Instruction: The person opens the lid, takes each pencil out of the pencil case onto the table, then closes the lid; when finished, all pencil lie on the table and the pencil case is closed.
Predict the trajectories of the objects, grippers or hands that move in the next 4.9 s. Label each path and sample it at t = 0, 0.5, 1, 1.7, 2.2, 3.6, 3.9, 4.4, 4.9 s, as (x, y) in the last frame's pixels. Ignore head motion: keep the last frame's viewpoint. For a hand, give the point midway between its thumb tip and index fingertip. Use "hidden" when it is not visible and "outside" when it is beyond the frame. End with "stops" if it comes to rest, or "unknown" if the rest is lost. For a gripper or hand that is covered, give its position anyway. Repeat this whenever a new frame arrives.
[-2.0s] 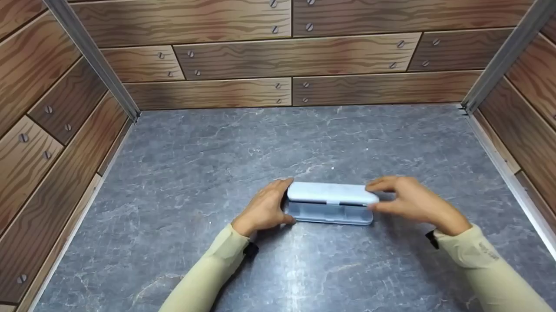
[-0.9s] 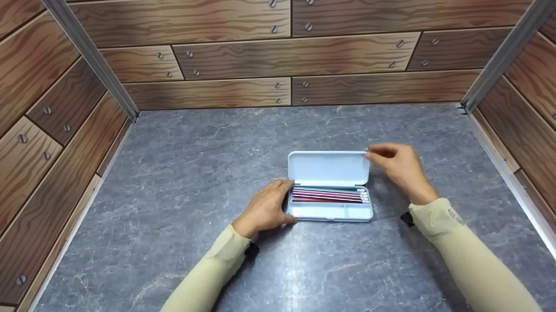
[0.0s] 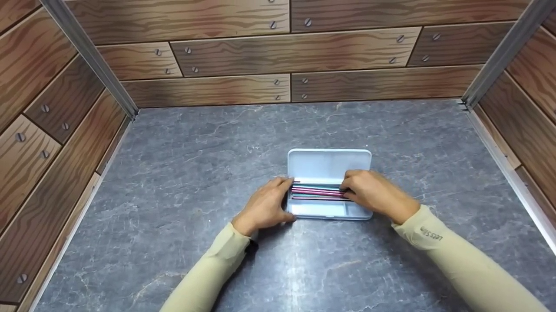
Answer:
red striped pencil: hidden hidden hidden (323, 194) (323, 194) (385, 199) stops
right hand: (348, 197) (350, 198) (347, 198) (346, 199) (348, 199) (390, 210) (389, 211) (384, 199) (351, 196)

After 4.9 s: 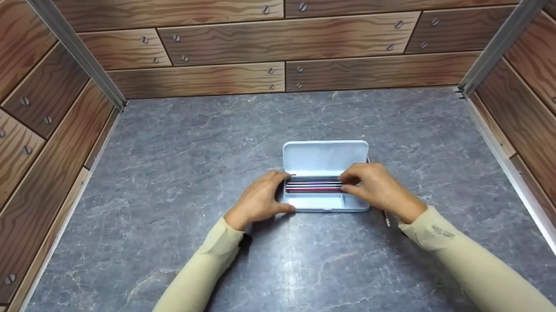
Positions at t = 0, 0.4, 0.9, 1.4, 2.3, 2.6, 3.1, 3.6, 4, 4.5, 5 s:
green striped pencil: hidden hidden (322, 184) (322, 186) (330, 172) (354, 161) (387, 163) (386, 188) stops
right hand: (348, 188) (342, 190) (341, 190) (340, 190) (351, 182) (367, 172) (394, 178) (392, 197) (390, 200) (379, 174) (348, 194)

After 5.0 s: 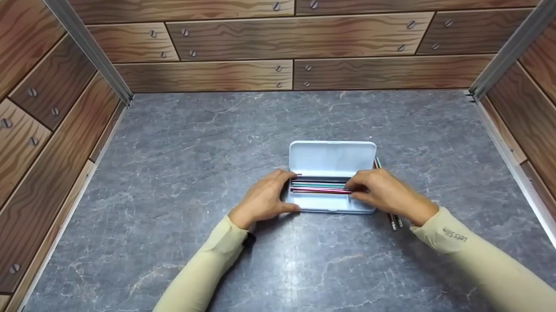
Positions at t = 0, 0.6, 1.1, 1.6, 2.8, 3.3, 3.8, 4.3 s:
red striped pencil: hidden (326, 190) (332, 183) (357, 174) (402, 188) (396, 191) stops
right hand: (354, 195) (354, 197) (364, 193) (384, 188) (414, 205) (406, 211) (397, 186) (353, 185)

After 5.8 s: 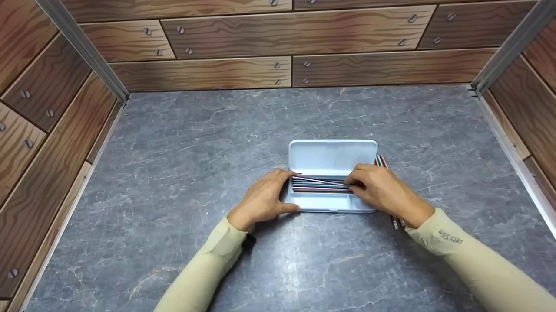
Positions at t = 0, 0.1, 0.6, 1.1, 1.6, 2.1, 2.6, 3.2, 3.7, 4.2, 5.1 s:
black striped pencil: (328, 181) (328, 182) (338, 171) (374, 158) (414, 173) (407, 187) (403, 188) stops
right hand: (353, 190) (353, 190) (363, 186) (393, 177) (425, 190) (416, 204) (409, 204) (406, 206) (402, 182) (361, 179) (354, 196)

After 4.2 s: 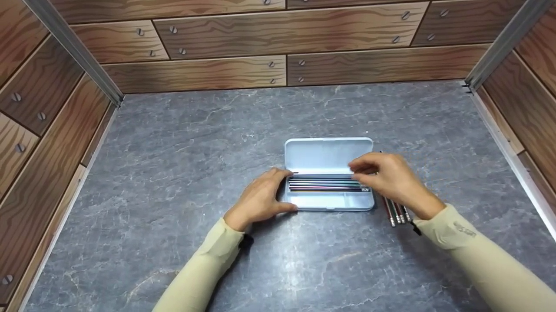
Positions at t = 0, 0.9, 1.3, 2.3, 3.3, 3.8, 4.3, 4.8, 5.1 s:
black striped pencil: hidden hidden (325, 189) (344, 166) (408, 180) (401, 184) stops
right hand: (358, 176) (351, 194) (351, 194) (368, 182) (420, 195) (410, 199) (407, 189) (354, 187) (351, 187)

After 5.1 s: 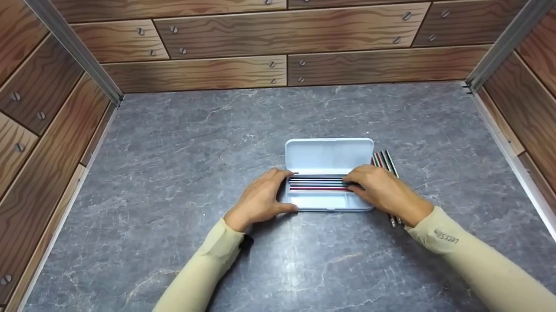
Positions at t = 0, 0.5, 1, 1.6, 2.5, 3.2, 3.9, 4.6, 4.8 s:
teal striped pencil: hidden (325, 185) (324, 183) (336, 176) (410, 172) (406, 183) stops
right hand: (351, 188) (350, 191) (351, 191) (364, 190) (422, 188) (415, 199) (412, 187) (353, 185) (351, 186)

